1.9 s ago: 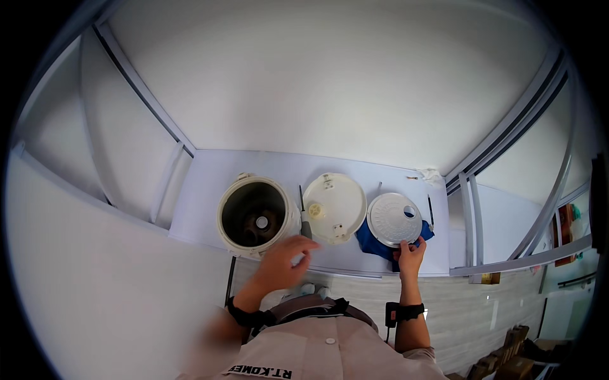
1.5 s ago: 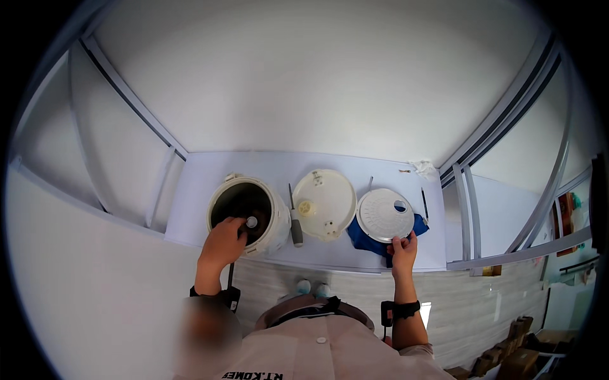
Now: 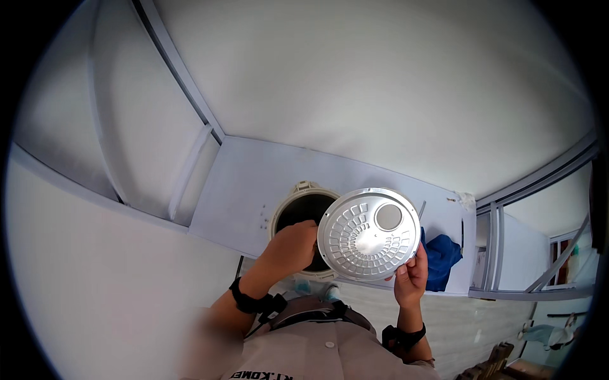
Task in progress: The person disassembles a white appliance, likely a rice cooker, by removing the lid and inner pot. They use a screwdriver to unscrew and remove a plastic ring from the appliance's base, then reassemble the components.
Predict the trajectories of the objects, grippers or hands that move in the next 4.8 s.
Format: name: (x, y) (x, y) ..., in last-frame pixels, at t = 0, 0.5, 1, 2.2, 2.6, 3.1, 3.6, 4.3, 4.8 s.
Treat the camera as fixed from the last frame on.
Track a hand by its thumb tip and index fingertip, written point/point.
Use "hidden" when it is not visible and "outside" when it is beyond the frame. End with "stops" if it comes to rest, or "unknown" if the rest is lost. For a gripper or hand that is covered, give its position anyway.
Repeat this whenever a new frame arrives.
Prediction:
embossed metal inner lid: (369, 235) (370, 236) (358, 248) (365, 255) (366, 259) (378, 273) (381, 275) (389, 278) (387, 281)
small translucent gasket ring: hidden (313, 252) (353, 244) (370, 244) (366, 255) (380, 264) (383, 273) hidden hidden
left hand: (318, 243)/(321, 239) (306, 256)/(313, 248) (344, 252)/(343, 238) (354, 248)/(353, 242) (358, 245)/(357, 237) (376, 261)/(369, 252) (375, 273)/(379, 238) (380, 283)/(378, 271) (378, 290)/(374, 272)
right hand: (400, 265)/(413, 236) (399, 268)/(415, 240) (387, 277)/(402, 247) (394, 279)/(404, 248) (396, 279)/(402, 249) (390, 275)/(399, 250) (390, 273)/(400, 260) (397, 283)/(410, 278) (394, 287)/(404, 272)

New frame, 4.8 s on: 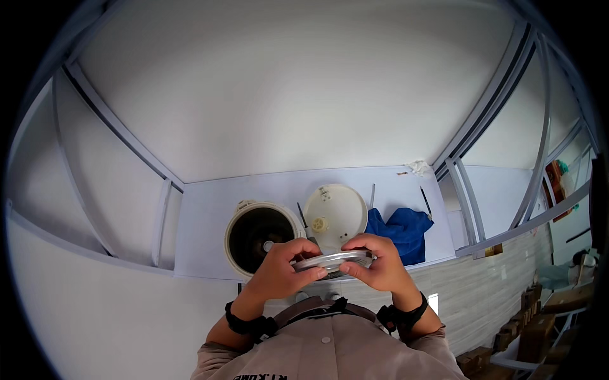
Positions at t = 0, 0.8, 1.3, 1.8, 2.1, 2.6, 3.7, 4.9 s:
embossed metal inner lid: (331, 263) (332, 270) (331, 278) (333, 281) (331, 282) (329, 282) (329, 275) (334, 271)
left hand: (325, 274)/(317, 259) (328, 275)/(321, 262) (328, 281)/(325, 269) (332, 271)/(328, 264) (332, 271)/(328, 265) (329, 277)/(323, 268) (324, 276)/(321, 262) (330, 267)/(328, 257)
right hand: (339, 267)/(344, 250) (338, 272)/(341, 259) (332, 283)/(338, 272) (341, 273)/(339, 266) (337, 272)/(339, 266) (335, 276)/(336, 269) (329, 278)/(329, 263) (336, 267)/(340, 256)

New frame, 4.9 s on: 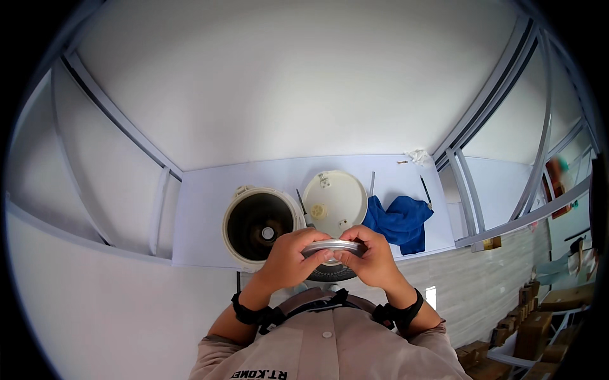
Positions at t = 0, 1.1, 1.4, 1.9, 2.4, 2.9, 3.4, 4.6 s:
embossed metal inner lid: (333, 257) (330, 260) (331, 257) (332, 259) (334, 245) (333, 232) (333, 245) (330, 248)
small translucent gasket ring: (331, 260) (326, 253) (327, 250) (326, 253) (319, 234) (316, 230) (318, 242) (314, 250)
left hand: (329, 254)/(327, 244) (321, 243)/(322, 227) (322, 242)/(327, 230) (327, 242)/(326, 228) (313, 224)/(309, 214) (310, 220)/(303, 214) (312, 234)/(307, 229) (308, 243)/(301, 233)
right hand: (335, 253)/(339, 243) (334, 246)/(339, 228) (336, 243)/(340, 224) (333, 245)/(333, 225) (331, 236)/(338, 204) (331, 231)/(361, 187) (327, 242)/(348, 206) (324, 243)/(345, 202)

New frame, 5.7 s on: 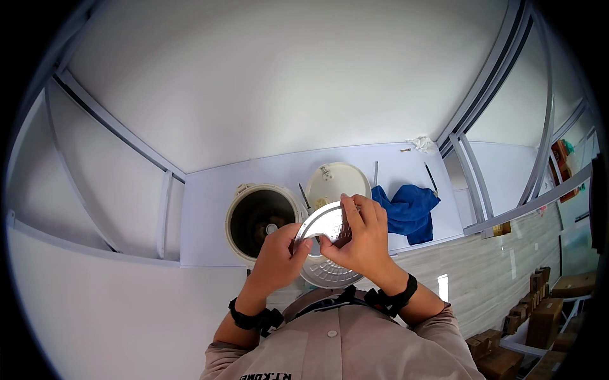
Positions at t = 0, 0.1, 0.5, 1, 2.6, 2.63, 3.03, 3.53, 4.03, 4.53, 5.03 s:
embossed metal inner lid: (330, 245) (331, 244) (332, 244) (330, 234) (294, 232) (294, 232) (296, 234) (295, 237) (306, 237) (364, 206) (405, 199)
small translucent gasket ring: (315, 247) (314, 244) (316, 244) (312, 239) (276, 237) (276, 237) (279, 237) (280, 238) (272, 244) (278, 248) (350, 242)
left hand: (309, 242)/(308, 232) (308, 238)/(307, 224) (310, 239)/(307, 217) (310, 231)/(306, 207) (271, 243)/(262, 209) (272, 245)/(263, 209) (274, 249)/(271, 209) (273, 247)/(275, 205) (277, 249)/(281, 226) (286, 257)/(285, 241) (358, 249)/(358, 236)
right hand: (327, 237)/(343, 197) (327, 235)/(344, 196) (326, 235)/(344, 197) (327, 238)/(333, 193) (287, 245)/(282, 240) (288, 245)/(282, 240) (290, 247)/(284, 243) (294, 239)/(292, 230) (331, 223)/(332, 215) (389, 210)/(389, 203) (426, 205)/(428, 197)

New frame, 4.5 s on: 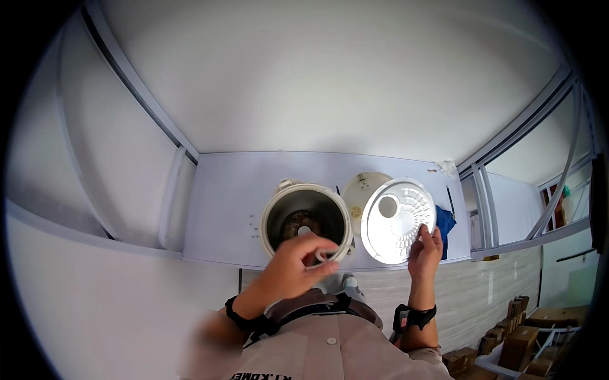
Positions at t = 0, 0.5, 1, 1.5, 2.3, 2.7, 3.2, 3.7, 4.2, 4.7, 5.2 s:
embossed metal inner lid: (399, 220) (428, 217) (424, 214) (416, 210) (414, 212) (413, 212) (420, 208) (440, 194) (402, 206) (394, 210) (399, 213)
white plastic cooker lid: (361, 198) (361, 198) (361, 198) (361, 198) (361, 198) (361, 198) (373, 205) (379, 204) (393, 211) (396, 215) (401, 212)
small translucent gasket ring: (324, 256) (382, 254) (365, 237) (372, 232) (381, 251) (379, 250) (379, 250) (379, 250) hidden hidden hidden
gray-handled screwdriver: (339, 193) (339, 193) (351, 219) stops
left hand: (336, 268)/(335, 250) (393, 263)/(392, 250) (370, 246)/(360, 234) (375, 239)/(365, 227) (381, 265)/(381, 251) (374, 254)/(366, 249) (360, 235)/(358, 241) (363, 235)/(358, 231) (373, 236)/(361, 226) (374, 242)/(363, 228) (376, 241)/(366, 227)
right hand: (423, 227)/(423, 221) (447, 226)/(449, 219) (441, 221)/(442, 215) (432, 221)/(434, 211) (431, 219)/(440, 204) (430, 217)/(440, 204) (438, 209)/(436, 201) (450, 214)/(449, 206) (416, 233)/(407, 227) (405, 240)/(396, 233) (406, 250)/(400, 239)

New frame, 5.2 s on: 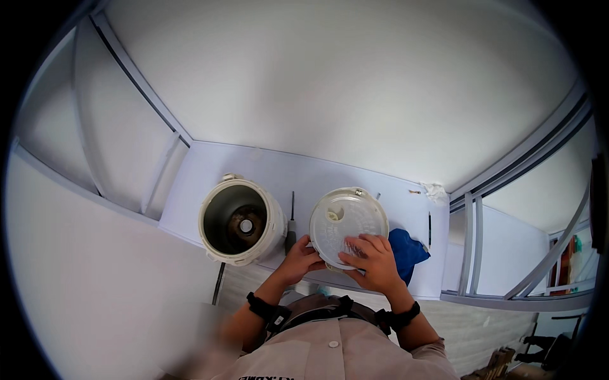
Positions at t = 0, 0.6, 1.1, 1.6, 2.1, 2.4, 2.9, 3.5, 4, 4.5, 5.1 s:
embossed metal inner lid: (348, 229) (339, 235) (339, 233) (342, 225) (339, 222) (339, 222) (328, 222) stops
white plastic cooker lid: (348, 228) (345, 217) (345, 217) (340, 228) (337, 224) stops
large white plastic rim ring: (235, 220) (235, 220) (235, 220) (235, 220) (235, 220) (235, 220) (235, 220) (237, 220) (238, 221) (230, 218) (223, 195)
left hand: (324, 253)/(321, 236) (323, 254)/(320, 235) (322, 253)/(318, 233) (321, 247)/(318, 235) (322, 241)/(320, 233) (318, 249)/(312, 238) (237, 264)/(214, 230) (232, 266)/(213, 198) unknown
right hand: (350, 270)/(342, 256) (349, 274)/(337, 263) (352, 267)/(341, 258) (360, 252)/(349, 247) (348, 255)/(342, 242) (346, 256)/(342, 242) (306, 248)/(305, 227) (263, 264)/(285, 211) (258, 263)/(285, 210) (254, 262)/(285, 207) (261, 230)/(296, 185)

